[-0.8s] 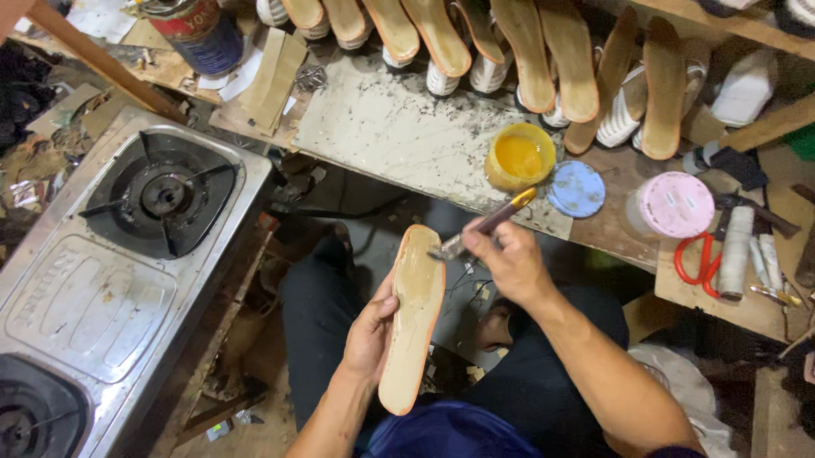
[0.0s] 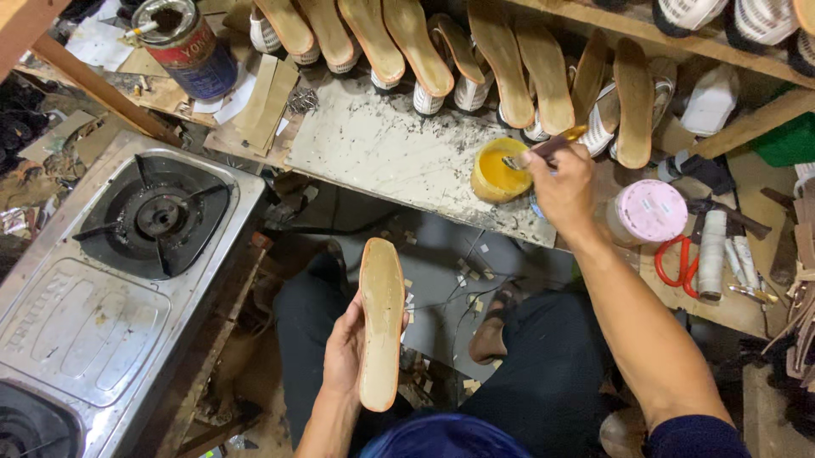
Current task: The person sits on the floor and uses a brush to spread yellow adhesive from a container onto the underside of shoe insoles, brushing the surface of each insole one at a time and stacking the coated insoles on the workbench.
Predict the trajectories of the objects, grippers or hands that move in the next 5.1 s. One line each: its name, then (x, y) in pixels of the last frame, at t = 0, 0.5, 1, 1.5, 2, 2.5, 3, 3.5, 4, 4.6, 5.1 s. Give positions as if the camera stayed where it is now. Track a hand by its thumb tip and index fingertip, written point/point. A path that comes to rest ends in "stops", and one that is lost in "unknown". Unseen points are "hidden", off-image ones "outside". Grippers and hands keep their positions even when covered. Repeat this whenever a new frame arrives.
tan insole with orange edge: (381, 323) (383, 304) (380, 289) (376, 280) (370, 282) (373, 279) (390, 298) (377, 291) (463, 261) (688, 130) (677, 119)
glue brush with yellow-tipped handle: (545, 148) (518, 202) (438, 308) (416, 329) (433, 351) (438, 369) (438, 340) (438, 350) (520, 310) (742, 168) (737, 150)
left hand: (352, 306)/(377, 276) (363, 298)/(378, 259) (367, 284)/(374, 241) (360, 277)/(364, 237) (349, 275)/(351, 240) (349, 276)/(355, 237) (368, 294)/(381, 251) (362, 295)/(358, 250) (389, 308)/(395, 279) (377, 320)/(371, 331) (380, 320)/(388, 315)
right hand: (526, 158)/(533, 156) (503, 211)/(504, 212) (427, 319)/(427, 312) (400, 343)/(401, 326) (417, 364)/(414, 345) (417, 374)/(421, 354) (428, 345)/(430, 325) (436, 380)/(449, 325) (511, 335)/(540, 285) (701, 180)/(761, 152) (703, 157)/(761, 129)

